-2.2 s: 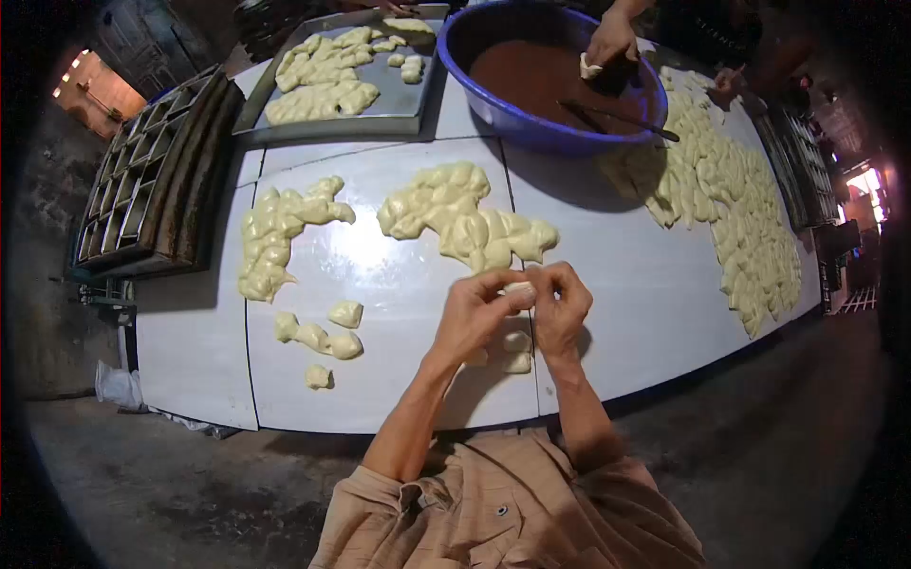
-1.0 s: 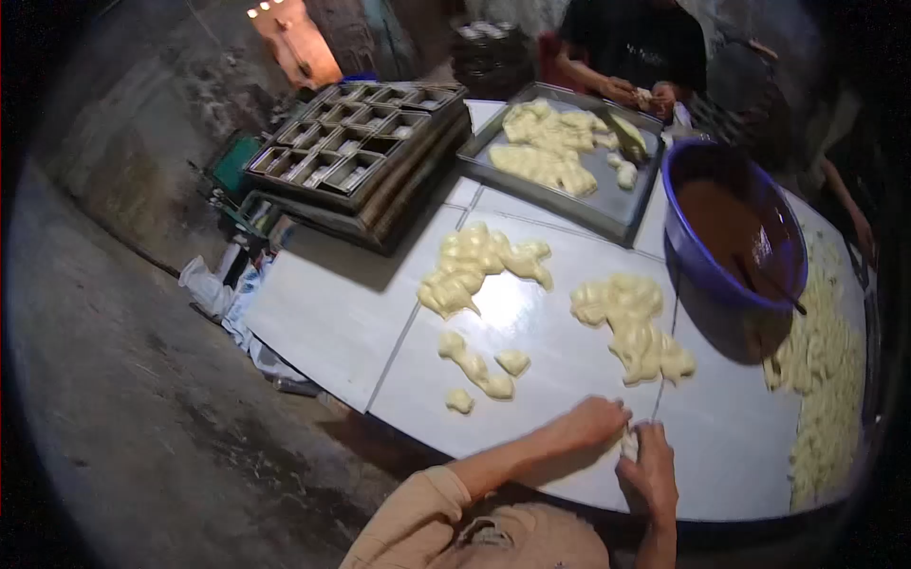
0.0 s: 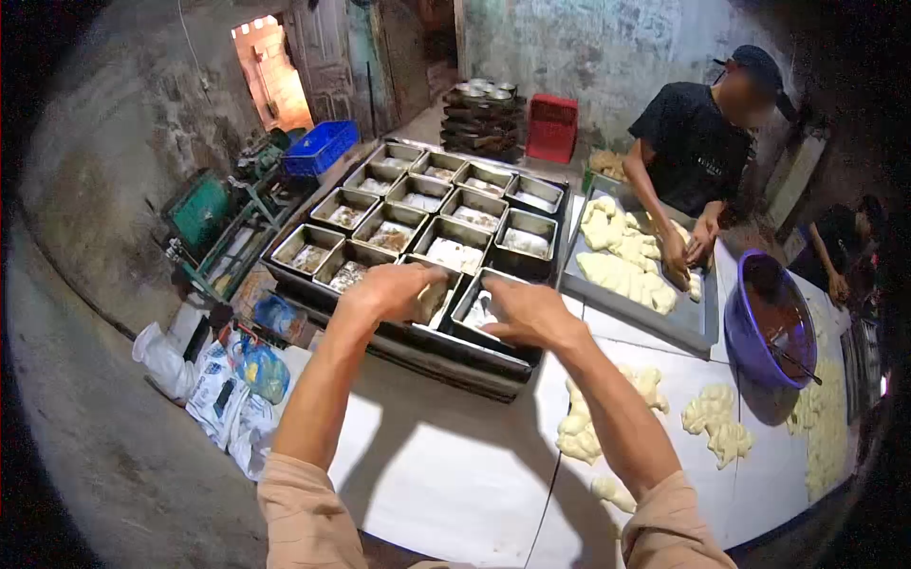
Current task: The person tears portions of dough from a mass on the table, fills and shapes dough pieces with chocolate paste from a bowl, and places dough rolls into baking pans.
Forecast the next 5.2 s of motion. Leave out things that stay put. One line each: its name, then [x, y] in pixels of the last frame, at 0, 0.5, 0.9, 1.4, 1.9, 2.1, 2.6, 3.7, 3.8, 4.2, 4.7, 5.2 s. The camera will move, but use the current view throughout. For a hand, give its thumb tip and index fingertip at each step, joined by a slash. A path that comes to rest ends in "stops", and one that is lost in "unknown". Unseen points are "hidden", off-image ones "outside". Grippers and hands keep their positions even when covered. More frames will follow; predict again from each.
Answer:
row of filled dough rolls: [484, 306] [490, 310] [499, 305] [504, 311] stops
dough piece: [641, 505] [641, 505] [641, 505] [641, 505] [633, 502] [679, 508] [717, 495] [768, 368] [768, 364] [792, 358] [737, 437] [715, 462]
left hand: [417, 317]/[445, 274] [425, 319]/[436, 275] [479, 318]/[480, 314] [472, 315]/[476, 289] [640, 518]/[645, 498] [646, 522]/[649, 504] [729, 499]/[720, 489] [748, 459]/[739, 451] [745, 463]/[736, 455] [758, 451]/[748, 444] [727, 441]/[722, 437] [727, 444]/[717, 441]
right hand: [483, 330]/[491, 285] [489, 329]/[492, 286] [491, 323]/[507, 299] [676, 401]/[680, 395] [646, 516]/[651, 498] [691, 503]/[684, 502] [732, 494]/[725, 486] [771, 372]/[766, 370] [772, 364]/[767, 362] [800, 340]/[796, 343] [754, 441]/[753, 421] [721, 456]/[718, 449]

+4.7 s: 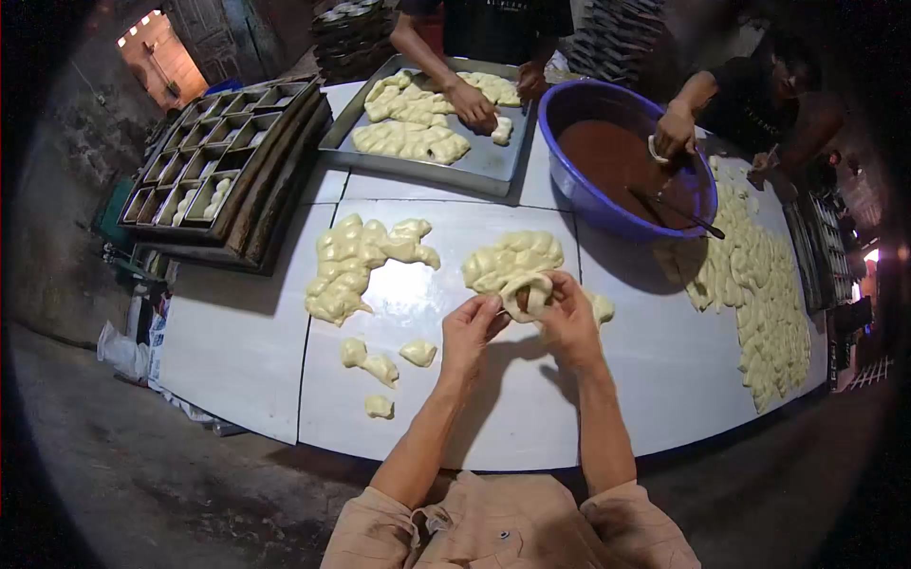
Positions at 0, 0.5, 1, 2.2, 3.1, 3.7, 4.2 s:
dough piece: [525, 296] [485, 329] [490, 335] hidden hidden [494, 386] [494, 386]
dough piece: [419, 353] [419, 353] [419, 353] [425, 348] [641, 211] [599, 203] [569, 246]
left hand: [495, 298]/[501, 295] [480, 301]/[482, 300] [484, 327]/[494, 319] [410, 368]/[399, 364] [556, 317]/[542, 279] [518, 328]/[512, 317] [553, 264]/[563, 255]
right hand: [535, 301]/[539, 271] [488, 320]/[485, 311] [491, 333]/[501, 320] [412, 352]/[420, 341] [657, 196]/[655, 192] [597, 207]/[598, 204] [583, 214]/[576, 211]

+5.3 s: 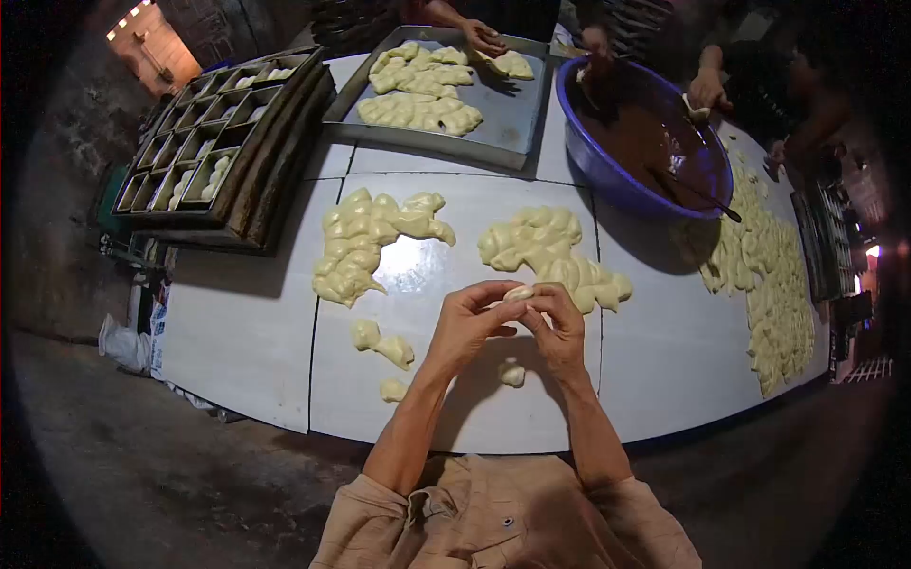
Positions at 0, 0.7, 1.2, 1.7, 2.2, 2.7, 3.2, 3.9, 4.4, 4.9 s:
dough piece: [520, 296] [522, 334] hidden hidden hidden hidden hidden hidden [518, 352] [518, 352]
dough piece: [396, 350] [396, 350] [396, 350] [461, 360] [518, 352] [576, 298] [659, 168] [626, 211] [531, 278] [521, 294]
left hand: [516, 299]/[519, 287] [521, 315]/[525, 319] [358, 347]/[354, 324] [365, 345]/[367, 325] [499, 366]/[483, 338] [593, 296]/[572, 253] [578, 274]/[567, 250] [603, 226]/[612, 228] [522, 274]/[519, 265] [523, 272]/[521, 268]
right hand: [514, 319]/[521, 296] [530, 346]/[535, 328] [438, 360]/[445, 335] [462, 354]/[457, 351] [525, 343]/[526, 321] [571, 306]/[579, 290] [663, 149]/[660, 150] [635, 185]/[633, 174] [526, 293]/[534, 266] [525, 306]/[520, 285]

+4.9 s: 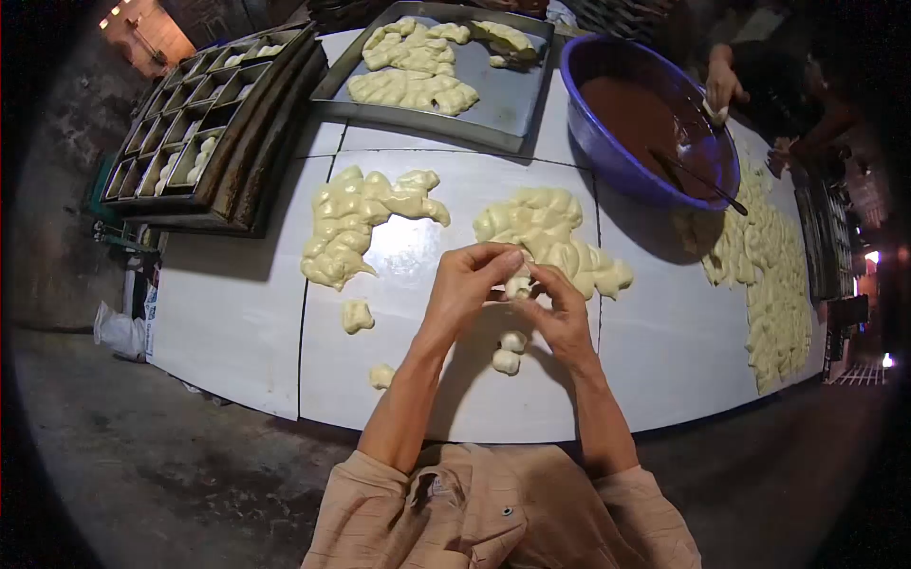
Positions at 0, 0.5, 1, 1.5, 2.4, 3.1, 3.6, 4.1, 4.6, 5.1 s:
dough piece: [505, 363] [505, 363] [505, 363] [510, 356] [122, 180] [142, 178] stops
dough piece: [512, 341] [512, 341] [512, 341] [506, 347] [116, 174] hidden hidden hidden hidden hidden
dough piece: [518, 280] [532, 297] [519, 324] [507, 333] [121, 164] hidden hidden hidden hidden hidden
dough piece: [357, 316] [357, 316] [357, 316] [357, 316] [357, 316] [357, 316] [359, 316] [444, 341] [503, 319] [664, 181]
left hand: [520, 258]/[518, 253] [535, 296]/[540, 279] [511, 336]/[478, 291] [522, 357]/[493, 325] [124, 177]/[117, 167] [131, 181]/[122, 162] [365, 331]/[341, 312] [438, 357]/[434, 346] [472, 304]/[461, 262] [581, 294]/[571, 257]
right hand: [521, 294]/[517, 272] [538, 275]/[549, 283] [531, 325]/[526, 314] [522, 334]/[515, 334] [122, 159]/[132, 151] [368, 162]/[390, 157] [448, 350]/[451, 347] [446, 347]/[443, 323] [503, 324]/[515, 306] [678, 177]/[676, 164]

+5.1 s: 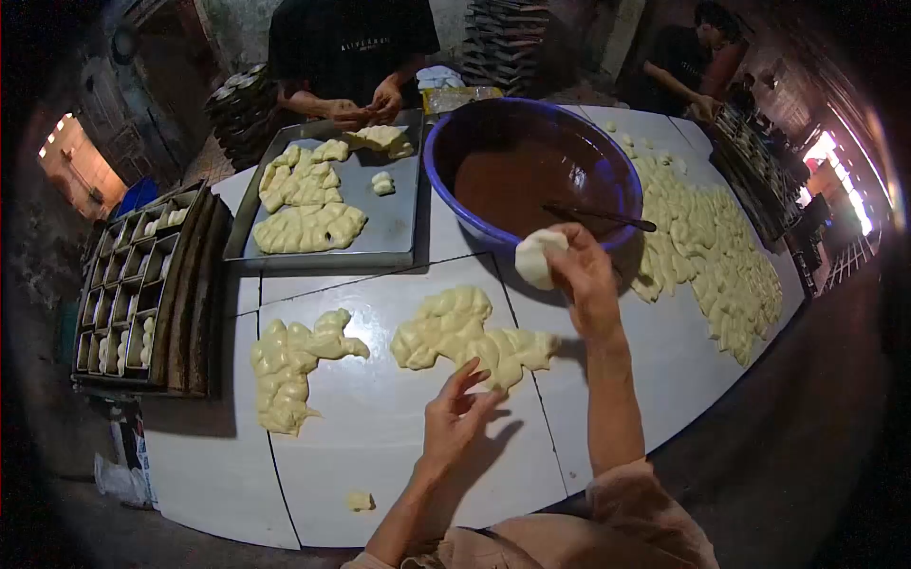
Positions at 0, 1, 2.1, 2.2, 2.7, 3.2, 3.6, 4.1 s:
dough piece: [539, 257] [465, 339] [399, 441] [397, 446] [394, 467] [409, 464] stops
left hand: [492, 394]/[476, 360] [439, 346]/[461, 336] [386, 442]/[393, 426] [390, 447]/[400, 435] [352, 460]/[359, 450] [361, 497]/[364, 492] [350, 489]/[344, 478] [334, 495]/[326, 460]
right hand: [548, 252]/[545, 237] [472, 307]/[461, 299] [395, 443]/[400, 430] [395, 442]/[404, 434] [401, 475]/[401, 462] [365, 505]/[361, 480] [372, 478]/[368, 460] [326, 324]/[324, 306]

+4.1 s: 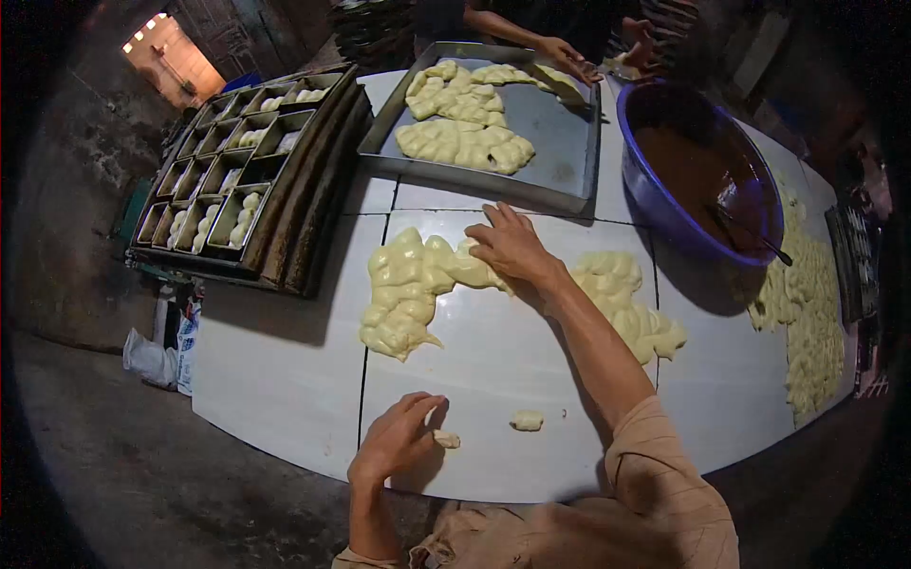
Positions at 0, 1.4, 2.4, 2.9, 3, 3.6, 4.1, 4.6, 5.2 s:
dough piece: [495, 273] [578, 276] [745, 221] [693, 224] [704, 214] [604, 336] [554, 372] [563, 378] [530, 408]
left hand: [436, 439]/[439, 398] [566, 306]/[542, 249] [685, 324]/[674, 289] [650, 338]/[640, 321] [656, 339]/[646, 323] [578, 330]/[583, 322] [553, 347]/[550, 334] [552, 375]/[557, 358] [512, 382]/[511, 373]
right hand: [478, 249]/[479, 229] [586, 275]/[574, 248] [746, 211]/[737, 206] [688, 226]/[685, 226] [695, 202]/[690, 208] [609, 349]/[611, 310] [562, 359]/[553, 347] [570, 366]/[575, 357] [541, 408]/[541, 397]

